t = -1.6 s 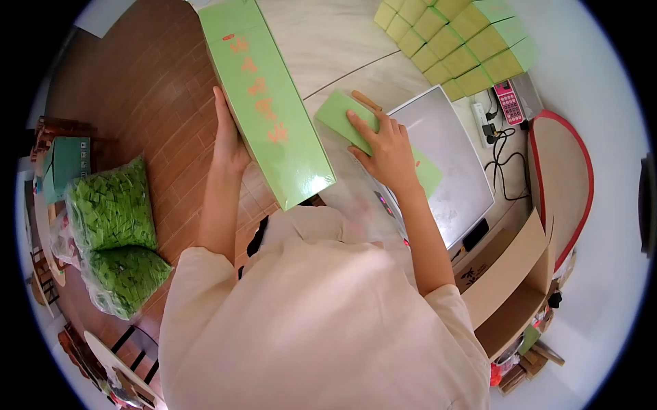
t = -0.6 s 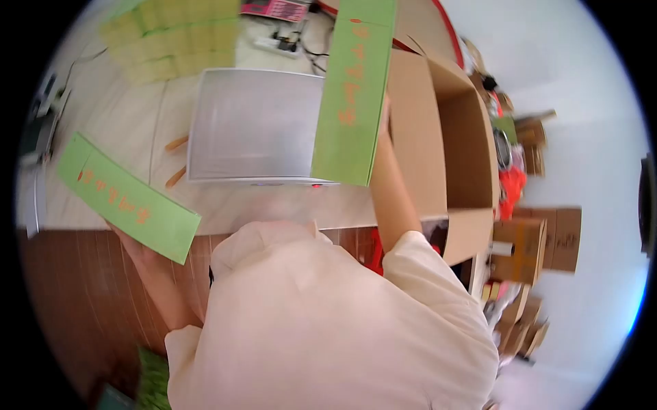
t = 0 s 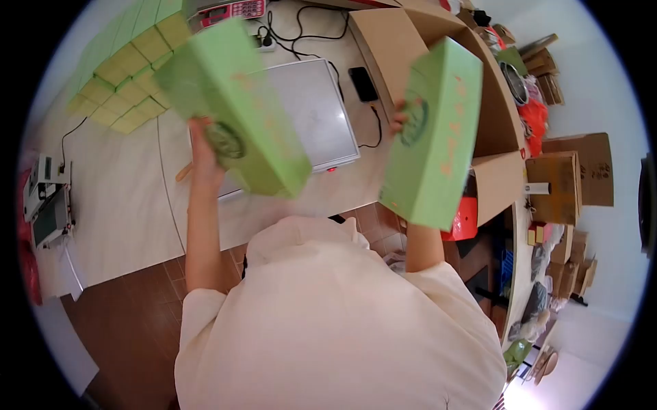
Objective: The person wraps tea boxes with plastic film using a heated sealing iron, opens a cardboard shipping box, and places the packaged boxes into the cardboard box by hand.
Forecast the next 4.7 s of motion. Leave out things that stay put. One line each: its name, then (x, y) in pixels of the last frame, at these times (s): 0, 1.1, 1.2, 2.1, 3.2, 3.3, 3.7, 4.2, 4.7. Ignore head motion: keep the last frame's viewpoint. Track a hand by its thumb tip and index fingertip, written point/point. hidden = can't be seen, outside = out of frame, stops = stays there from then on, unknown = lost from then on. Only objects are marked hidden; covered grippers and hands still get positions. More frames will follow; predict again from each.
green tea box: (236, 108) (295, 141) (271, 106) (173, 243) (279, 219) stops
green tea box: (433, 133) (478, 193) (452, 188) (292, 156) (230, 102) (242, 109) (312, 167) (326, 138) (255, 159)
left hand: (189, 121)/(209, 110) (300, 160)/(318, 122) (261, 134)/(237, 90) (147, 275)/(158, 256) (286, 216)/(285, 197) (287, 216)/(285, 197) (294, 227)/(284, 214) (272, 186)/(259, 164) (259, 177)/(237, 174)
right hand: (441, 116)/(412, 100) (486, 166)/(459, 151) (476, 166)/(447, 147) (296, 164)/(274, 128) (233, 119)/(215, 88) (251, 130)/(229, 98) (334, 190)/(305, 158) (348, 115)/(317, 124) (305, 160)/(299, 111)

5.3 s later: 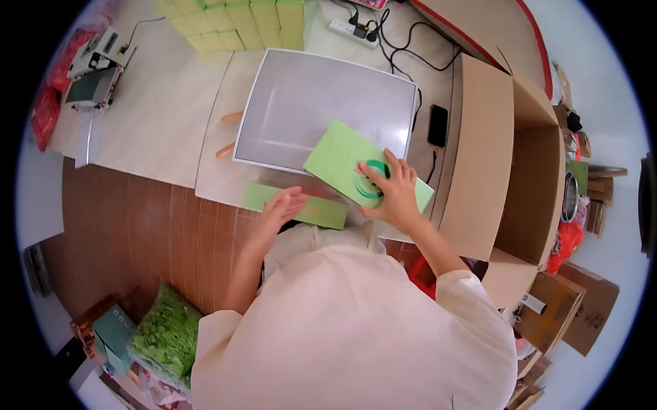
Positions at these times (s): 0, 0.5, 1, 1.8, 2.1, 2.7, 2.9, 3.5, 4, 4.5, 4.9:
green tea box: (296, 206) (296, 206) (296, 206) (296, 206) (296, 206) (296, 206) (296, 206) (296, 206) (290, 206) (298, 214) (346, 218)
green tea box: (368, 172) (324, 124) (287, 78) (409, 198) (433, 203) (542, 204) (551, 202) (524, 158) stops
left hand: (285, 193)/(298, 190) (251, 196)/(265, 194) (238, 205)/(250, 200) (319, 161)/(323, 151) (419, 193)/(396, 153) (543, 201)/(533, 171) (508, 178)/(501, 165) (321, 197)/(322, 192) (319, 226)/(326, 195) (309, 227)/(307, 191) (342, 207)/(342, 180)
right hand: (366, 207)/(362, 166) (329, 155)/(318, 114) (284, 95)/(283, 62) (455, 205)/(418, 191) (464, 202)/(427, 187) (549, 229)/(536, 216) (558, 221)/(547, 212) (517, 168)/(529, 164) (521, 150)/(528, 148) (392, 224)/(388, 200) (358, 242)/(326, 210)

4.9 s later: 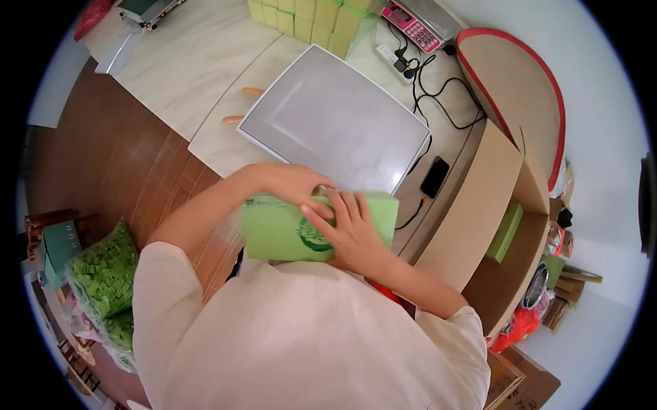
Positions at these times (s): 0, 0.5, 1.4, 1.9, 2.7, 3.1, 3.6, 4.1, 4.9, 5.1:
green tea box: (318, 225) (355, 183) (341, 105) (347, 208) (322, 169) (338, 160) (352, 147) (339, 85) (389, 231) (398, 227)
left hand: (321, 210)/(330, 187) (239, 131)/(247, 129) (221, 171)/(229, 169) (238, 169)/(246, 165) (312, 172)/(287, 146) (324, 162)/(297, 143) (238, 154)/(227, 143) (213, 161)/(207, 151) (354, 192)/(353, 174) (392, 210)/(394, 194)
right hand: (322, 250)/(305, 205) (343, 208)/(354, 164) (323, 113)/(337, 80) (330, 236)/(344, 195) (343, 193)/(371, 155) (330, 203)/(362, 148) (343, 175)/(356, 134) (328, 102)/(345, 69) (422, 269)/(397, 238) (433, 261)/(412, 239)

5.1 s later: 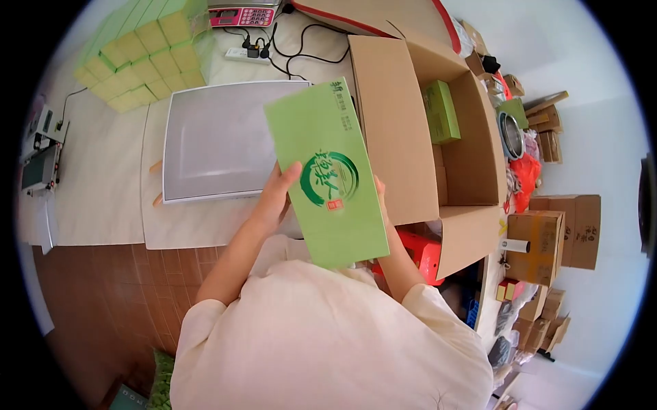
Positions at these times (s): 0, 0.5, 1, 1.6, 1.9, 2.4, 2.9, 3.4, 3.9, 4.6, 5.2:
green tea box: (328, 174) (343, 155) (472, 117) (434, 106) stops
green tea box: (149, 23) (149, 23) (149, 23) (149, 23) (149, 23) (149, 23) (166, 9) (187, 6) (216, 107) (235, 159) (235, 160)
green tea box: (179, 15) (179, 15) (179, 15) (179, 15) (179, 15) (179, 15) outside outside (235, 71) (238, 119) (243, 119)
left hand: (298, 164)/(301, 151) (321, 156)/(297, 131) (312, 156)/(310, 146) (282, 170)/(278, 168) (263, 160)/(264, 160) (135, 58)/(132, 55) (146, 32)/(143, 31) (164, 6)/(179, 10) (214, 104)/(191, 113) (172, 178)/(158, 193) (186, 123)/(195, 132)
right hand: (380, 177)/(348, 174) (379, 176)/(375, 143) (487, 123)/(487, 120) (431, 110)/(440, 102) (432, 101)/(442, 99) (332, 10)/outside outside outside (242, 51)/(244, 72) (279, 49)/(266, 56) (293, 113)/(304, 103)

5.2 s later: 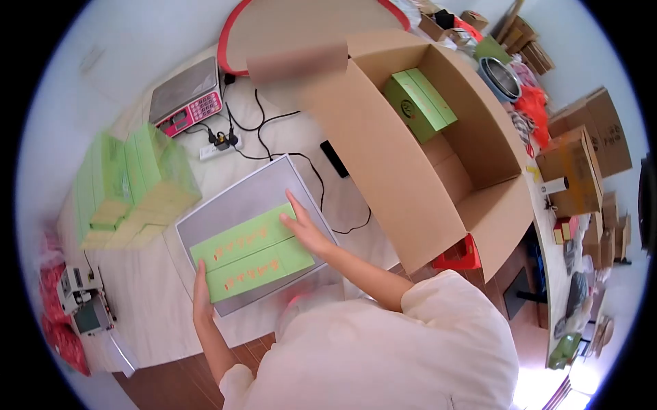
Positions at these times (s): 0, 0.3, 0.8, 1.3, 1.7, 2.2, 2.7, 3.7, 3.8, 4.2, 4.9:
green tea box: (259, 271) (263, 269) (270, 264) (225, 287) (214, 291) (262, 259) (250, 265) (239, 280) (233, 281) (180, 249) (191, 251)
green tea box: (244, 238) (248, 236) (247, 229) (201, 264) (189, 266) (244, 230) (232, 238) (217, 253) (220, 252) (198, 226) (224, 229)
left hand: (200, 262)/(213, 258) (199, 259)/(217, 255) (207, 258)/(225, 251) (171, 292)/(186, 284) (154, 296)/(169, 288) (195, 254)/(212, 250) (188, 261)/(201, 256) (227, 285)/(225, 281) (221, 279)/(209, 271) (208, 269)/(177, 254) (167, 229)/(174, 216)
right hand: (283, 215)/(289, 192) (289, 211)/(291, 193) (284, 192)/(283, 181) (225, 229)/(227, 217) (226, 225)/(226, 220) (294, 196)/(294, 192) (267, 209)/(277, 197) (190, 265)/(195, 246) (192, 259)/(187, 227) (217, 276)/(223, 199) (215, 201)/(215, 186)

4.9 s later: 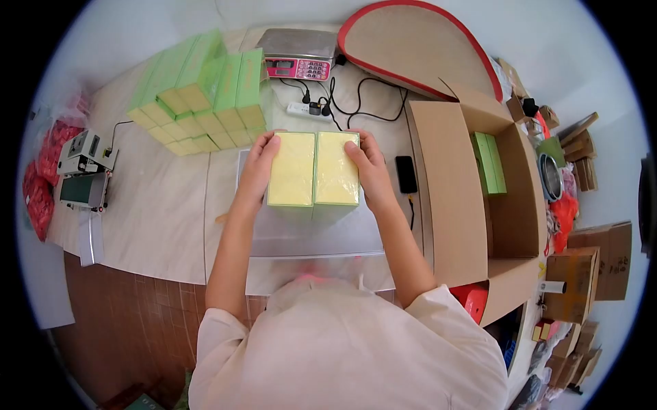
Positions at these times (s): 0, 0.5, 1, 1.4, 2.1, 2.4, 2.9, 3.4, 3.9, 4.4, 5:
green tea box: (292, 171) (293, 169) (292, 169) (290, 175) (292, 207) (294, 227) (303, 224) (330, 220) (282, 210) (246, 219) (327, 215)
green tea box: (338, 170) (338, 171) (338, 172) (338, 176) (320, 178) (298, 194) (306, 193) (332, 192) (285, 184) (243, 191) (335, 187)
left hand: (277, 140)/(286, 134) (279, 134)/(290, 130) (265, 146)/(279, 143) (264, 168)/(274, 165) (278, 209)/(256, 190) (303, 241)/(259, 238) (229, 210)/(207, 199) (270, 195)/(280, 199) (233, 201)/(248, 204) (187, 206)/(202, 210) (267, 178)/(286, 185)
right hand: (348, 143)/(346, 133) (349, 142)/(345, 135) (372, 141)/(352, 136) (368, 173)/(357, 173) (323, 167)/(311, 166) (304, 170)/(289, 178) (378, 138)/(355, 142) (398, 182)/(383, 176) (341, 157)/(337, 156) (300, 169)/(294, 167) (395, 189)/(386, 188)

